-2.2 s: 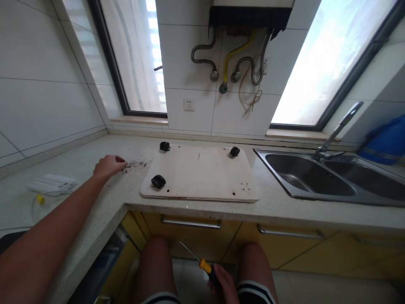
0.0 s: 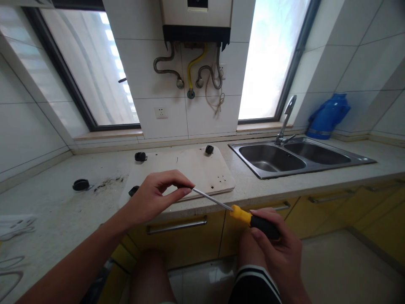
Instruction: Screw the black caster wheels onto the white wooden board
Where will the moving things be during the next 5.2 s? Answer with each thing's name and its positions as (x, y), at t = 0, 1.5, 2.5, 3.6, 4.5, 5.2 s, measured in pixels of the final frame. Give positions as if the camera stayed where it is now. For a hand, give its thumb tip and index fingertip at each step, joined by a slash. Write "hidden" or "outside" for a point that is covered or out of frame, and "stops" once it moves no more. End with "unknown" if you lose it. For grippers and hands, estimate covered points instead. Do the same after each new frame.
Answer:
yellow and black screwdriver: (240, 215) (218, 122) (217, 126) (216, 130) stops
small dark screw: (192, 188) hidden (213, 152) stops
left hand: (190, 189)/(194, 188) (211, 153)/(210, 147) stops
right hand: (250, 223)/(252, 214) (213, 118)/(218, 113) (215, 120)/(215, 114) (211, 120)/(210, 117) (209, 123)/(208, 116) (210, 124)/(207, 113)

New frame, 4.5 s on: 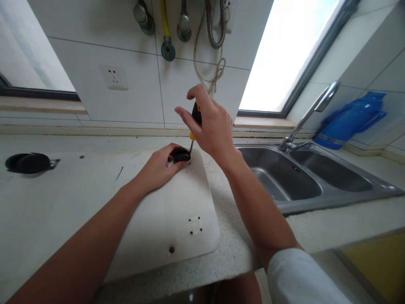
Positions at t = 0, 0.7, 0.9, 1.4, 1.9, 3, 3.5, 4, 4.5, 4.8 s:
yellow and black screwdriver: (195, 125) (194, 124) (195, 128) (194, 126) (204, 112) (197, 120) (196, 121) (195, 124) (197, 126) (199, 124)
right hand: (182, 108)/(183, 92) (184, 111)/(180, 82) (181, 110)/(184, 86) (182, 111)/(181, 90) (189, 94)/(204, 71) (177, 100)/(189, 92) (176, 102)/(186, 93) (176, 104)/(189, 96) (181, 104)/(195, 97) (183, 104)/(197, 98)

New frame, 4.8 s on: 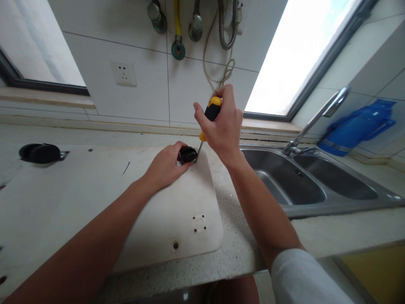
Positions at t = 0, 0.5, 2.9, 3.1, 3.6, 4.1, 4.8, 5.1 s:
yellow and black screwdriver: (208, 123) (209, 123) hidden hidden hidden hidden outside (320, 167)
small dark screw: hidden hidden hidden hidden hidden hidden outside (212, 136)
left hand: (190, 162)/(189, 151) (190, 163)/(189, 150) outside unknown

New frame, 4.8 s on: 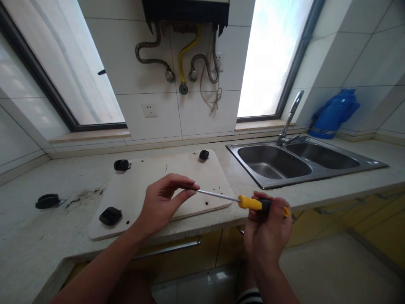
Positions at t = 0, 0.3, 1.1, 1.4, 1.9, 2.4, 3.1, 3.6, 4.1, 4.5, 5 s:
yellow and black screwdriver: (249, 203) (263, 141) (217, 131) (215, 133) (215, 134) (210, 136) stops
small dark screw: (196, 190) (216, 137) (211, 152) (211, 153) (211, 152) (209, 152) stops
left hand: (198, 191)/(195, 185) (213, 142)/(208, 131) (204, 160)/(206, 148) (204, 160)/(206, 149) (205, 158)/(206, 148) (206, 156)/(206, 147) stops
right hand: (282, 195)/(272, 201) (289, 126)/(289, 137) (211, 118)/(215, 119) (208, 120)/(213, 122) (212, 124)/(210, 122) (210, 129)/(203, 120) (214, 132)/(207, 124) (215, 129)/(213, 124) stops

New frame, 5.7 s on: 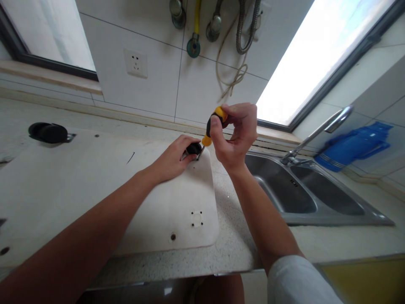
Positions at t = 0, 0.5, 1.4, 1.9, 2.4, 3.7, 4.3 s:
left hand: (195, 154)/(202, 143) (195, 154)/(202, 144) (195, 154)/(202, 143) (206, 149)/(203, 138) (202, 143)/(203, 137) (204, 147)/(199, 138) (201, 155)/(202, 137)
right hand: (216, 118)/(221, 112) (216, 119)/(221, 112) (215, 119)/(219, 113) (207, 114)/(219, 118) (211, 119)/(215, 115) (207, 118)/(214, 116) (208, 114)/(220, 111)

